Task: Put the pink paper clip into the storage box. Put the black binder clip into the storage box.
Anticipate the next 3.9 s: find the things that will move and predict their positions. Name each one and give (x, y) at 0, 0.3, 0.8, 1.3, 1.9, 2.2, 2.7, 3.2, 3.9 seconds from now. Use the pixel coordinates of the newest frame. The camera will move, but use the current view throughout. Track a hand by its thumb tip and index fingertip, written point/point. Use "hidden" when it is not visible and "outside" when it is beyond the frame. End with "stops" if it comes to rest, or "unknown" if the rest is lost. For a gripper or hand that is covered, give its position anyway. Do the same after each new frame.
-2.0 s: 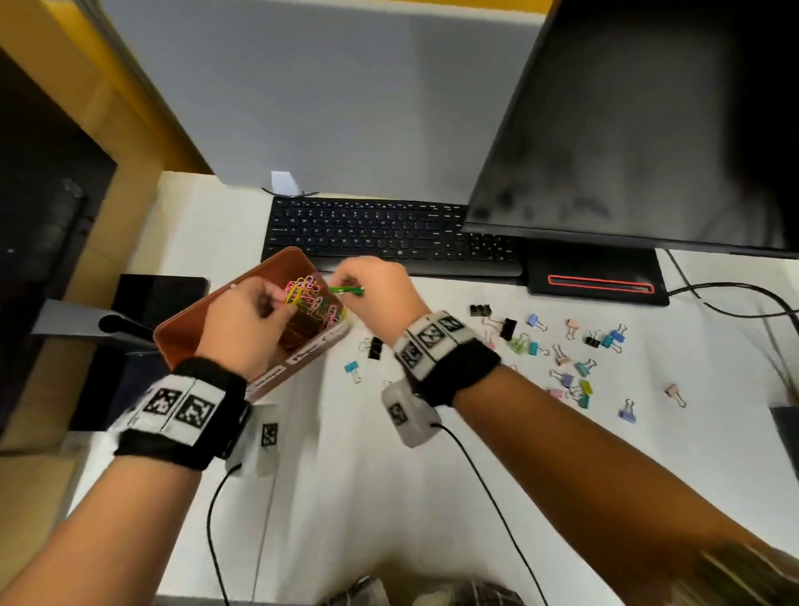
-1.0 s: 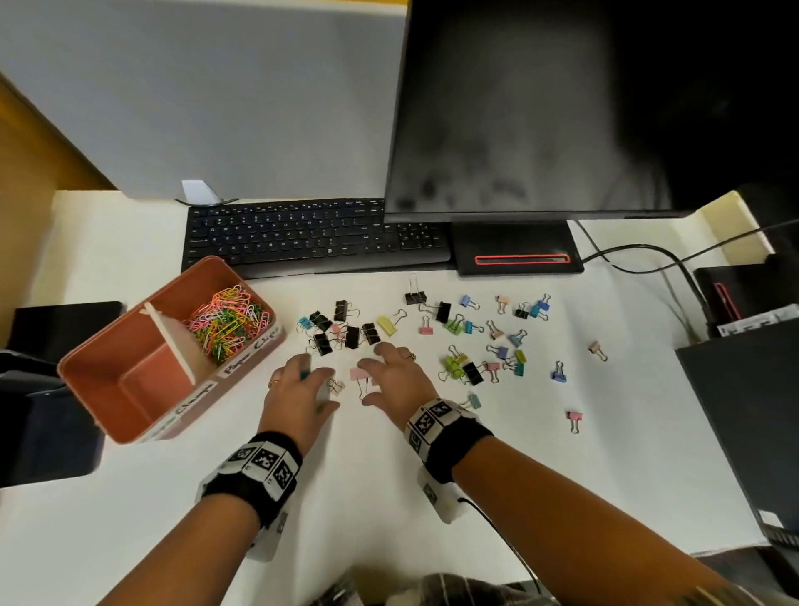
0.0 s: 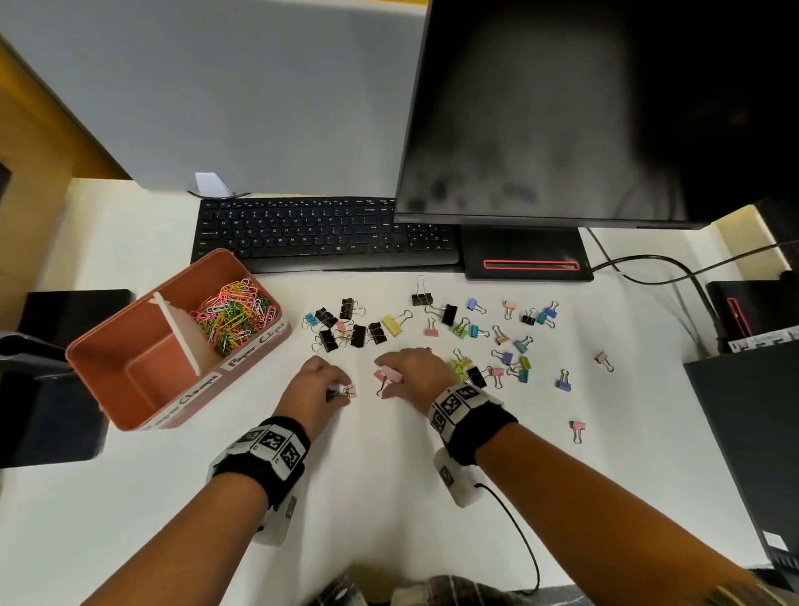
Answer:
pink binder clip: (388, 375) (377, 375) (373, 377) (368, 381) (159, 360) (164, 368) (171, 381) stops
teal binder clip: hidden hidden hidden hidden (123, 378) (133, 372) (148, 363) (148, 363) hidden
small peach binder clip: (348, 391) (350, 394) (347, 395) (340, 395) (267, 388) (226, 383) (147, 375) (147, 375) hidden
black binder clip: (377, 332) (377, 332) (377, 332) (377, 332) (377, 332) (377, 332) (376, 333) (365, 352) (144, 337)
black binder clip: (328, 340) (328, 340) (328, 340) (328, 340) (328, 340) (330, 341) (333, 343) (321, 371) (125, 359)
left hand: (346, 400)/(348, 384) (342, 400)/(341, 398) (338, 399)/(352, 388) (330, 400)/(342, 387) (106, 351)/(116, 354) (107, 326)/(138, 330) (346, 360)/(337, 321) (332, 376)/(329, 358) (93, 353)/(102, 340)
right hand: (382, 392)/(377, 360) (370, 393)/(369, 373) (366, 388)/(366, 376) (370, 382)/(360, 377) (151, 375)/(134, 362) (185, 370)/(180, 351) (362, 355)/(360, 315) (366, 360)/(351, 337) (132, 365)/(122, 314)

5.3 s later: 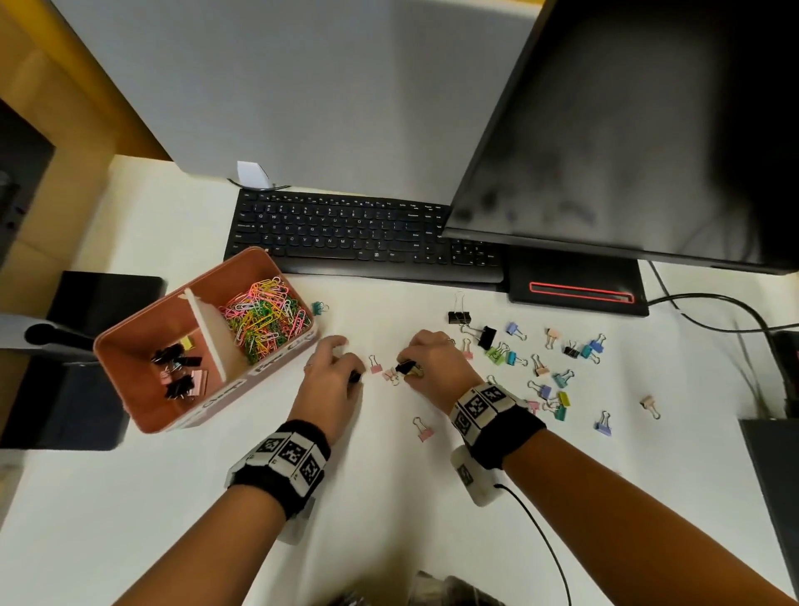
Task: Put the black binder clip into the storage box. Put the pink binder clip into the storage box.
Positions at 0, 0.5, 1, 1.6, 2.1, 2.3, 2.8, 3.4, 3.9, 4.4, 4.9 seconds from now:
black binder clip: (355, 376) (358, 347) (353, 374) (350, 383) hidden hidden hidden hidden hidden hidden hidden
black binder clip: (406, 367) (417, 366) (416, 377) (415, 382) (167, 359) hidden hidden hidden hidden hidden hidden
yellow binder clip: (416, 371) (422, 376) (428, 380) (430, 388) (153, 380) hidden hidden hidden hidden hidden hidden
small teal binder clip: (318, 307) (323, 309) (359, 361) hidden hidden hidden (152, 359) stops
small pink binder clip: (375, 366) (375, 366) (375, 366) (375, 366) hidden hidden hidden hidden (366, 388) (391, 428) (368, 417)
small peach binder clip: (391, 376) (391, 376) (391, 376) (391, 376) (391, 376) hidden hidden hidden (368, 388) (388, 402) (372, 406)
pink binder clip: (424, 432) (424, 432) (424, 432) (424, 432) hidden hidden hidden (471, 353) (454, 371) hidden hidden
black binder clip: (486, 337) (486, 337) (486, 337) (486, 337) (486, 337) (486, 337) (486, 337) (472, 342) (460, 346) (447, 364) (449, 374)
left hand: (354, 385)/(362, 373) (359, 352)/(329, 305) (353, 382)/(356, 370) (362, 390)/(363, 378) (127, 323)/(143, 335) (145, 337)/(158, 321) (381, 414)/(416, 365) (376, 405)/(391, 387) (364, 407)/(377, 389) (372, 403)/(377, 391) (385, 419)/(393, 418)
right hand: (408, 373)/(399, 362) (416, 375)/(410, 358) (417, 390)/(409, 374) (417, 390)/(407, 379) (163, 384)/(155, 353) (208, 390)/(207, 355) (426, 443)/(416, 432) (467, 358)/(462, 352) (468, 371)/(448, 357) (459, 380)/(443, 371) (446, 391)/(438, 368)

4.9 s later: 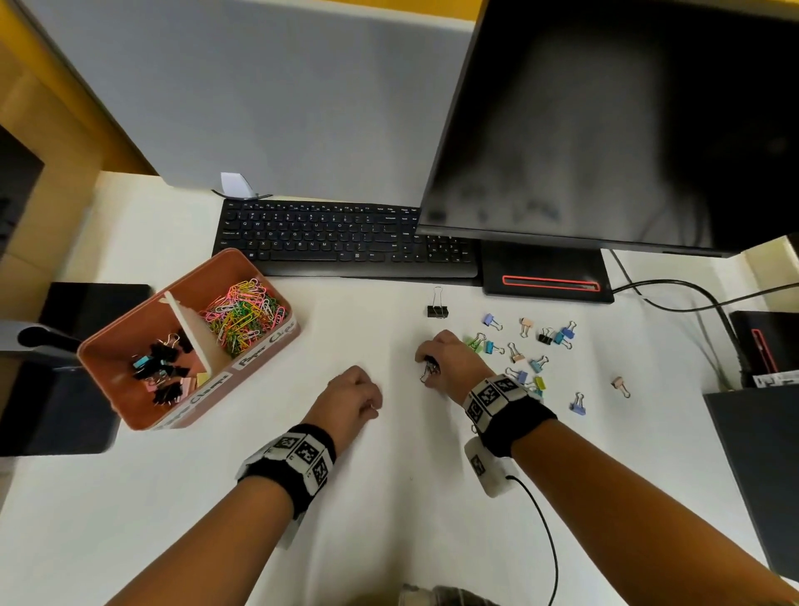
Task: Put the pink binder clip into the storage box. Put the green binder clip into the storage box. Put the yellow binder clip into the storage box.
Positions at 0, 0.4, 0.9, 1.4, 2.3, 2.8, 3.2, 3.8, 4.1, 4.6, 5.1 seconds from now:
small pink binder clip: (353, 406) (333, 397) hidden hidden hidden hidden hidden hidden hidden hidden hidden
black binder clip: (431, 365) (416, 376) (143, 359) hidden hidden hidden hidden hidden hidden hidden hidden
wide black binder clip: (437, 311) (437, 311) (437, 311) (437, 311) (447, 368) (444, 381) (396, 370) (165, 350) hidden hidden hidden
green binder clip: (470, 382) (470, 382) (470, 382) (470, 382) (470, 382) (457, 382) (408, 369) (155, 341) (148, 346) (182, 347) hidden
green binder clip: (474, 342) (474, 342) (474, 342) (474, 342) (474, 342) (474, 342) (467, 345) (201, 351) hidden hidden hidden
black binder clip: (487, 396) (487, 396) (487, 396) (490, 389) (496, 377) (511, 364) (415, 360) (214, 350) hidden hidden hidden
light blue binder clip: (487, 424) (487, 424) (487, 424) (487, 424) (487, 424) (487, 424) (487, 424) (487, 424) (487, 424) (487, 424) (476, 402)
left hand: (371, 410)/(378, 409) (345, 411)/(346, 409) (57, 324)/(107, 344) (384, 335)/(387, 306) (471, 387)/(462, 354) (450, 388)/(450, 379) (405, 374)/(406, 372) (150, 342)/(146, 330) (129, 305)/(160, 311) (484, 418)/(488, 393) (481, 409)/(479, 404)
right hand: (428, 380)/(419, 359) (407, 393)/(410, 380) (133, 391)/(131, 349) (462, 389)/(461, 360) (491, 387)/(473, 360) (498, 370)/(486, 344) (476, 349)/(464, 337) (200, 363)/(184, 342) (189, 368)/(183, 345) (516, 401)/(525, 364) (532, 395)/(529, 386)

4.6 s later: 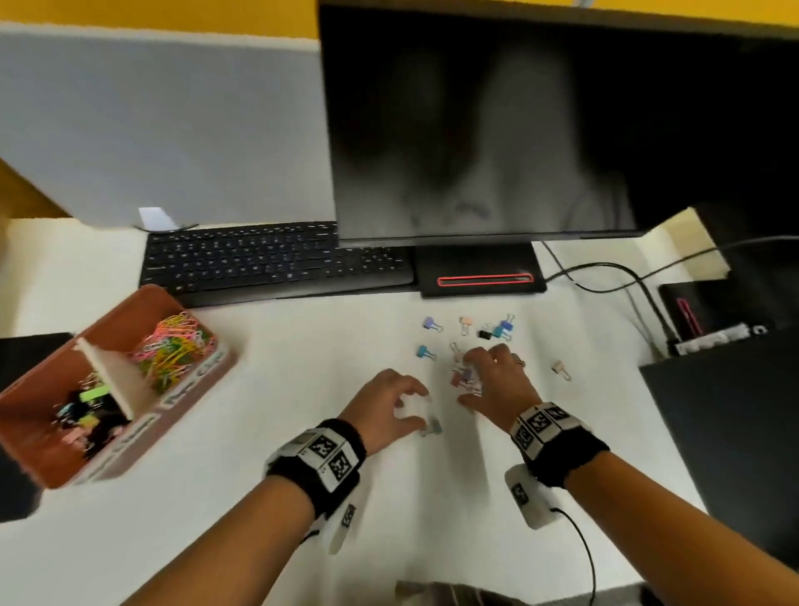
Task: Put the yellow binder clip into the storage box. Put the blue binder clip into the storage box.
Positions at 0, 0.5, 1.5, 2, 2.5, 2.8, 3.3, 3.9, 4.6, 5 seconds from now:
teal binder clip: (423, 351) (423, 351) (417, 372) hidden hidden hidden hidden hidden hidden hidden
light blue binder clip: (433, 426) (421, 407) (421, 374) hidden hidden hidden hidden hidden hidden hidden
small yellow binder clip: (475, 385) (492, 380) (497, 390) (471, 353) (466, 365) (468, 371) (329, 366) hidden hidden hidden
pink binder clip: (450, 386) (450, 386) (450, 386) (449, 388) (419, 385) (415, 388) (253, 376) hidden hidden hidden
lavender binder clip: (460, 376) (460, 376) (460, 376) (453, 379) (435, 313) stops
blue binder clip: (506, 325) (506, 325) (506, 325) (506, 325) (506, 325) (506, 325) (506, 325) (506, 325) (506, 325) (494, 338)
teal binder clip: (498, 331) (498, 331) (498, 331) (498, 331) (498, 331) (498, 331) (498, 331) (498, 331) (498, 331) (487, 343)
left hand: (424, 422)/(428, 396) (428, 413)/(425, 408) (424, 380)/(425, 371) (443, 379)/(452, 373) (415, 385)/(423, 375) (412, 383)/(412, 380) (262, 380)/(251, 378) (89, 354)/(121, 360) (424, 332)/(423, 311) (418, 336)/(424, 334)
right hand: (459, 400)/(466, 362) (476, 392)/(473, 383) (479, 390)/(468, 390) (462, 361)/(450, 354) (457, 373)/(450, 364) (454, 381)/(447, 372) (325, 377)/(318, 368) (165, 398)/(158, 382) (491, 356)/(514, 308) (474, 359)/(472, 335)

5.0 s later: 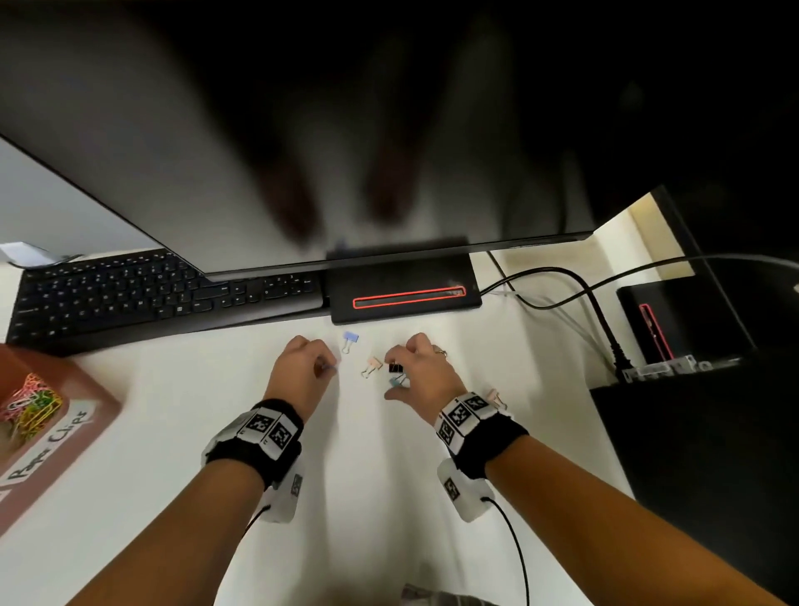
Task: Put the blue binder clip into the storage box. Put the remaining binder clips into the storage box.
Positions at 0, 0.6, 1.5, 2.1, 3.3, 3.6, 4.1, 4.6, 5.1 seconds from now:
lavender binder clip: (351, 337) (346, 359) (360, 373) (331, 386) hidden hidden hidden hidden hidden
peach binder clip: (372, 365) (372, 365) (353, 380) (339, 390) hidden hidden hidden hidden hidden
small black binder clip: (396, 369) (382, 389) (389, 393) (397, 395) hidden hidden hidden hidden hidden
blue binder clip: (422, 363) (403, 386) (372, 399) (379, 406) (362, 429) (362, 429) (371, 440) (441, 439) (440, 428)
teal binder clip: (412, 370) (396, 389) hidden hidden hidden hidden hidden hidden hidden
left hand: (327, 369)/(332, 368) (347, 367)/(353, 355) (363, 381)/(374, 355) (340, 391)/(337, 386) outside (300, 456)/(314, 421) (371, 450)/(374, 446) (443, 447)/(450, 436) (442, 432)/(443, 427)
right hand: (388, 394)/(388, 364) (394, 401)/(394, 389) (386, 399)/(375, 387) (386, 401)/(383, 400) (84, 495)/(88, 463) (397, 500)/(402, 453) (466, 498)/(467, 488) (488, 455)/(483, 455) (485, 422)/(477, 407)

